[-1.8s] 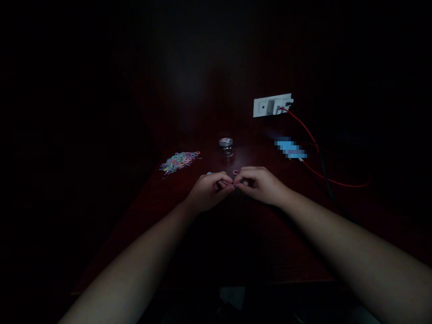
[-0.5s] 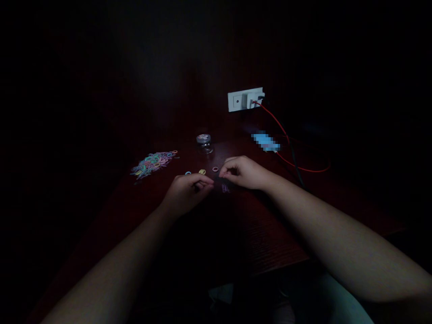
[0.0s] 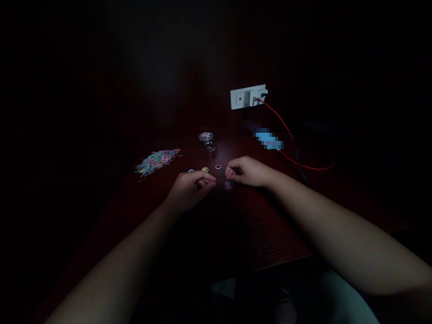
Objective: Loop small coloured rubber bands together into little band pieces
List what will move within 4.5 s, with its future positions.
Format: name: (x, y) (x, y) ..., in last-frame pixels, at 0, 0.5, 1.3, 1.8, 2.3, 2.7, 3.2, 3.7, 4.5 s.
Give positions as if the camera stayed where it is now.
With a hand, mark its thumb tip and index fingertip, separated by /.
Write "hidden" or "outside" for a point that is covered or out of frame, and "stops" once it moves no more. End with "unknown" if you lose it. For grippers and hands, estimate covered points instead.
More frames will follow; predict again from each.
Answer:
pink-purple band piece: (229, 176) (225, 176) (218, 179) (217, 181) (218, 180) (215, 179) (215, 179) (215, 178) (216, 174)
right hand: (230, 179)/(227, 178) (225, 182)/(224, 177) (222, 179)/(218, 179) (221, 182)/(223, 181) (220, 180)/(224, 178) (217, 181)/(221, 180) (216, 181)/(218, 178) (216, 179)/(221, 182) (221, 177)/(221, 177)

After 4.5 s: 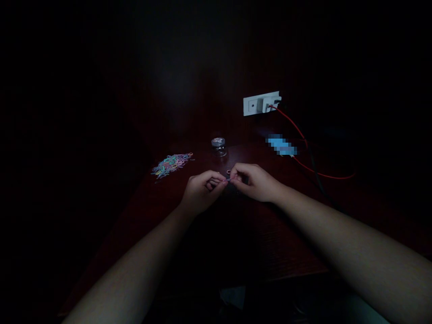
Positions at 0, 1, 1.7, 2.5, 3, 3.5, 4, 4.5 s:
pink-purple band piece: (228, 180) (239, 192) (239, 192) (239, 192) (239, 192) (239, 192) (239, 192) hidden
left hand: (226, 183)/(225, 181) (221, 182)/(219, 184) (219, 180)/(217, 182) (189, 172)/(188, 168) (162, 181)/(157, 179) (156, 185)/(157, 186) (212, 172)/(209, 169) (228, 180)/(222, 173)
right hand: (233, 182)/(233, 183) (241, 183)/(245, 187) (246, 188)/(247, 190) (240, 192)/(246, 192) (242, 173)/(249, 181) (242, 167)/(248, 176) (236, 174)/(231, 175) (232, 179)/(230, 178)

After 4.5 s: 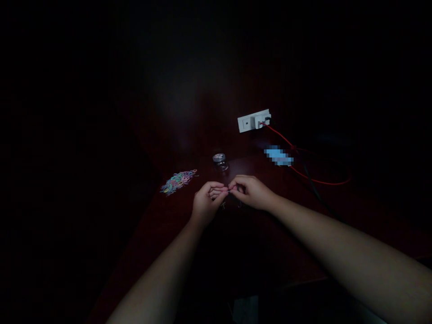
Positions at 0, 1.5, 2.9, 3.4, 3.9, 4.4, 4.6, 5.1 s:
left hand: (228, 193)/(223, 187) (227, 193)/(227, 191) stops

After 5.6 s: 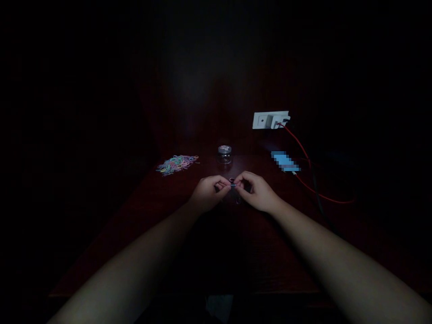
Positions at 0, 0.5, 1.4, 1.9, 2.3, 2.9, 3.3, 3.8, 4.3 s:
blue band piece: (233, 186) (232, 185) (231, 186) (230, 188) (230, 189) (229, 187) (206, 197) stops
left hand: (230, 188)/(230, 187) (229, 187)/(229, 186) (204, 196)/(203, 192) (209, 188)/(206, 186) (227, 193)/(228, 191) (225, 189)/(225, 188) (212, 185)/(211, 185) (200, 191)/(198, 192) (203, 192)/(203, 193)
right hand: (237, 188)/(235, 187) (238, 185)/(237, 187) (236, 188)/(236, 189) (236, 189)/(235, 191) (235, 190)/(234, 192) (234, 190)/(232, 192) (236, 189)/(236, 191) (239, 185)/(240, 187) (248, 175)/(250, 178)

